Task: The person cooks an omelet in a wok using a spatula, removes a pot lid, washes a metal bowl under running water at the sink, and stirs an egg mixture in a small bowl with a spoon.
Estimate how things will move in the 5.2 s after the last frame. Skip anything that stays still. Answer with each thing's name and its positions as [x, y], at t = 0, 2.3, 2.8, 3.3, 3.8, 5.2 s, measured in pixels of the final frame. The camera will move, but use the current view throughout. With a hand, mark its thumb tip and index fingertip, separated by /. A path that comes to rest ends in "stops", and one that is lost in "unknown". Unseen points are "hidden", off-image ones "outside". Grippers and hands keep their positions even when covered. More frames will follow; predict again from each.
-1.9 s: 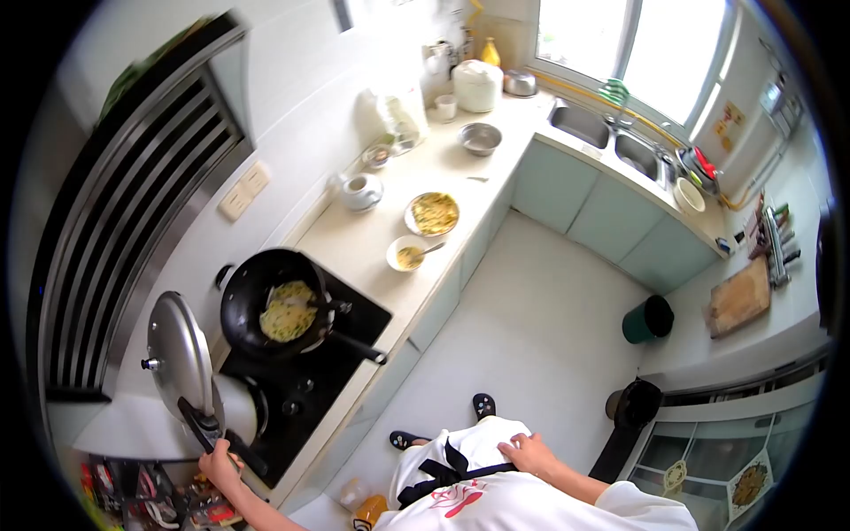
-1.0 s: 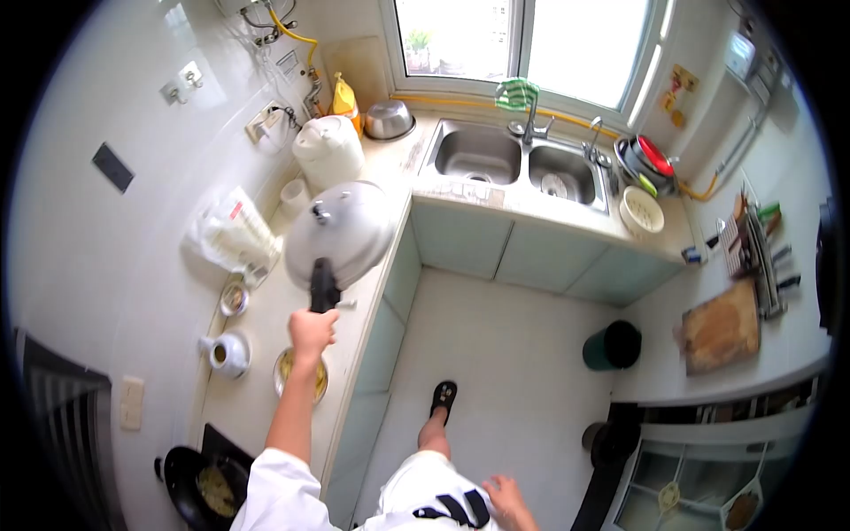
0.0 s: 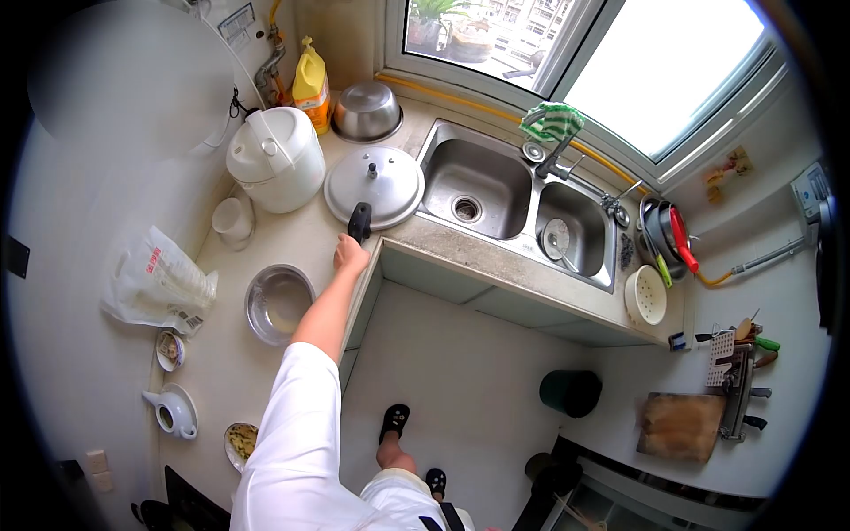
silver pressure cooker lid: [375, 187] hidden [353, 217] stops

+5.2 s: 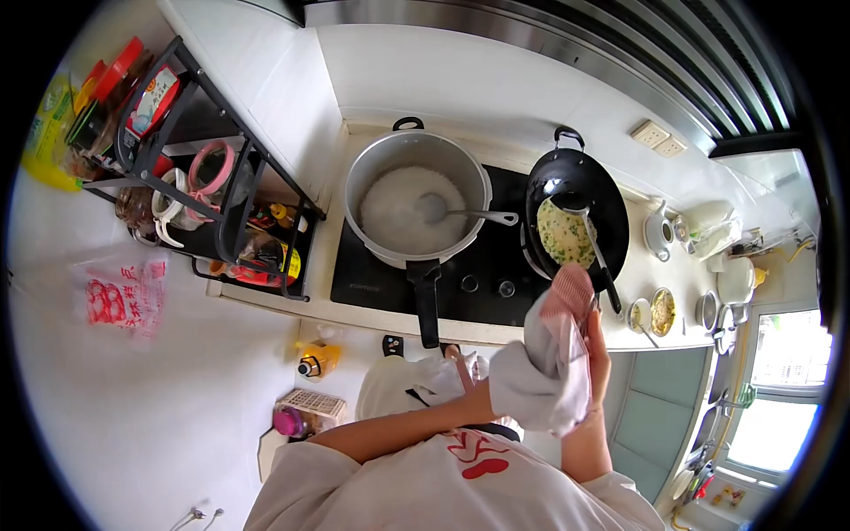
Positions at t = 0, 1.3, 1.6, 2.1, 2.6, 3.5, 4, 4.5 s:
pink checked apron: [547, 358] [480, 261] [490, 283] [500, 287] [462, 297] [540, 277] [547, 230] [537, 201]
metal ladle: [445, 210] hidden [404, 229] [434, 178] [370, 199] [434, 147] [393, 121] [387, 121]
left hand: [522, 410]/[539, 387] [556, 327]/[559, 354] [572, 391]/[572, 385] [557, 396]/[549, 397] [541, 381]/[552, 404] [532, 431]/[517, 367] [522, 263]/[469, 193] [527, 199]/[509, 153]
right hand: [593, 316]/[571, 302] [435, 196]/[451, 198] [435, 238]/[430, 228] [481, 194]/[480, 187] [403, 212]/[406, 206] [570, 178]/[577, 168] [562, 155]/[570, 157] [543, 160]/[555, 160]

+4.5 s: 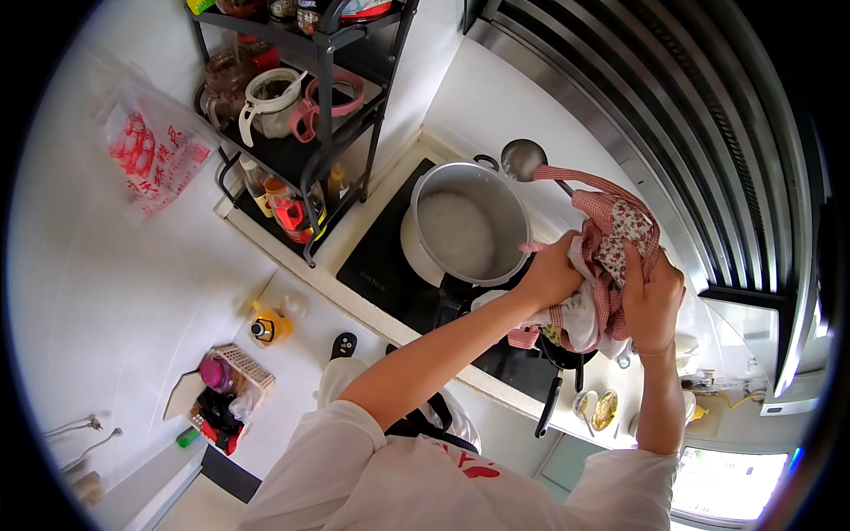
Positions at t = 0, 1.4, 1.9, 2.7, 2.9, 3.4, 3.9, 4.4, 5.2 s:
pink checked apron: [598, 272] [524, 314] [519, 304] [554, 310] [567, 314] [207, 387] hidden hidden hidden
metal ladle: [526, 162] [470, 247] [471, 235] [482, 257] stops
left hand: [582, 269]/[581, 230] [540, 372]/[521, 340] [532, 377]/[521, 340] [512, 406]/[520, 366] [498, 425]/[503, 380] [260, 521]/[212, 517] unknown
right hand: [629, 248]/[631, 251] [515, 273]/[521, 267] [516, 248]/[527, 251] [605, 292]/[605, 298] [658, 317]/[671, 303] outside unknown

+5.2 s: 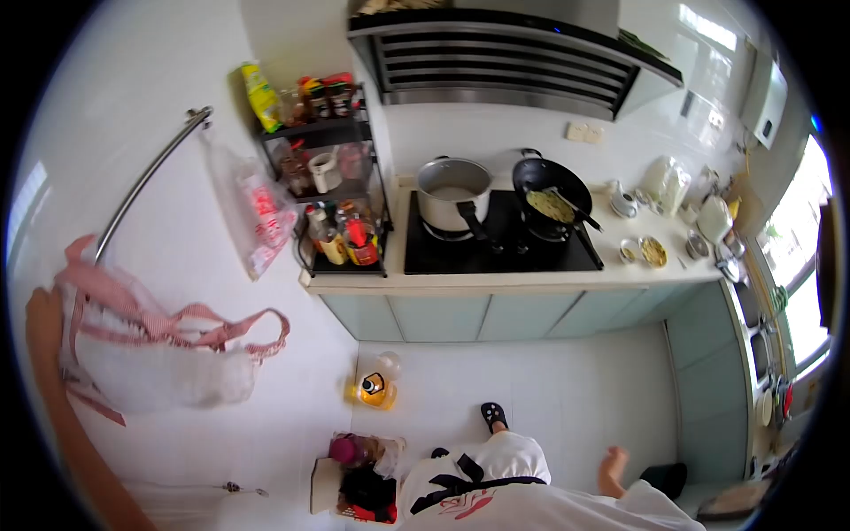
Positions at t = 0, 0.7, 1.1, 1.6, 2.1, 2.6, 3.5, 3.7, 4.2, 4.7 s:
pink checked apron: [153, 345] [182, 332] stops
metal spatula with black handle: [568, 203] [568, 203] [568, 203] [575, 185] [616, 168] [607, 186] [591, 192] [588, 194] [587, 193] [578, 204]
left hand: [57, 288]/[50, 303] [111, 300]/[74, 286] [217, 200]/[181, 197] [593, 249]/[591, 263] [586, 255]/[586, 259] [580, 255]/[580, 260] [583, 256]/[584, 261] stops
right hand: [608, 457]/[606, 452] [631, 321]/[631, 312] [604, 229]/[608, 226] [593, 198]/[601, 199] [634, 191]/[629, 200] [627, 193]/[630, 200] [613, 184]/[613, 187] [606, 188]/[613, 188] [604, 191]/[606, 194] [596, 205]/[595, 213]

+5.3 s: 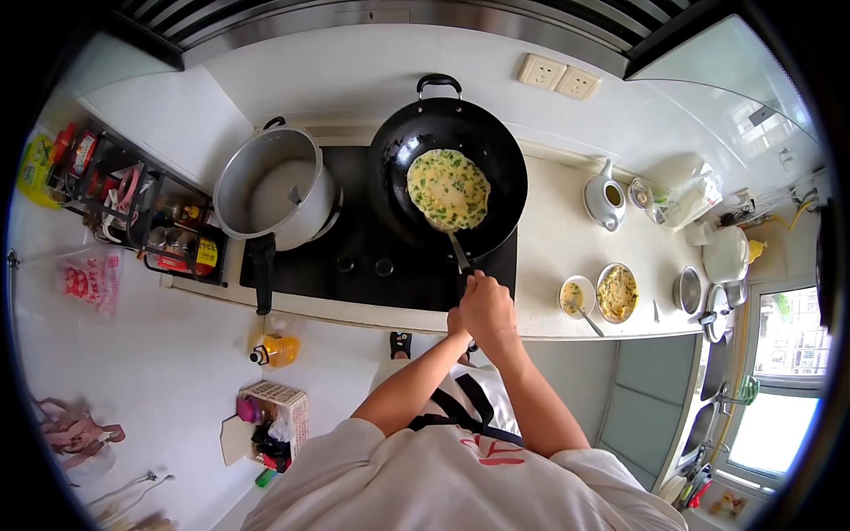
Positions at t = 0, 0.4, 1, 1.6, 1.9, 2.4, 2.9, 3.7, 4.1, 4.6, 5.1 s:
metal spatula with black handle: [456, 246] [464, 240] [466, 229] [467, 242] [470, 234] [491, 210] [468, 228] [533, 216] [520, 207] stops
green onion omelet: [448, 189] [448, 188] [449, 186] [447, 200] [444, 192] [453, 174] [442, 211] [436, 204] stops
left hand: [482, 300]/[482, 310] [465, 277]/[481, 278] [482, 307]/[479, 319] [486, 315]/[478, 325] [488, 316]/[481, 328] [482, 331]/[476, 345] [444, 337]/[441, 353] [458, 315]/[449, 333] [465, 314]/[457, 335] stops
right hand: [472, 278]/[476, 279] [469, 276]/[474, 274] [471, 257]/[474, 264] [479, 265]/[482, 271] [485, 263]/[484, 268] [514, 241]/[516, 246] [502, 292]/[499, 261] [578, 198]/[582, 200] [562, 196]/[569, 198] [557, 200]/[556, 198] [561, 209]/[564, 217]

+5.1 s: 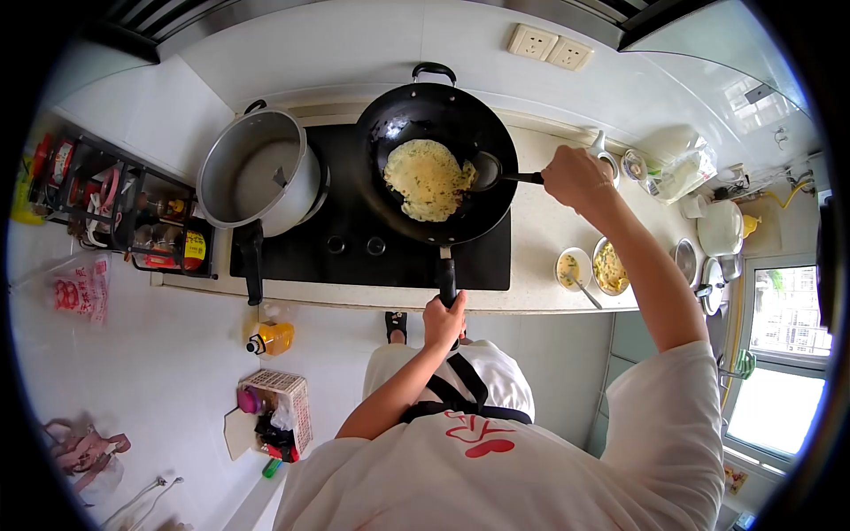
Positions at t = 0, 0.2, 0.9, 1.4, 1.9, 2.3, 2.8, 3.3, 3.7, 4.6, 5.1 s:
metal spatula with black handle: [513, 177] [518, 184] [532, 191] [502, 156] [501, 161] [525, 188] [520, 233] [514, 238] [471, 248] [467, 259] [486, 269]
right hand: [558, 181]/[561, 189] [554, 191]/[560, 202] [563, 216]/[567, 220] [536, 211]/[529, 182] [526, 213]/[535, 198] [551, 245]/[541, 252] [542, 296]/[531, 307] [534, 295]/[524, 309] [499, 286]/[504, 273] [494, 300]/[499, 285] [525, 305]/[529, 292]

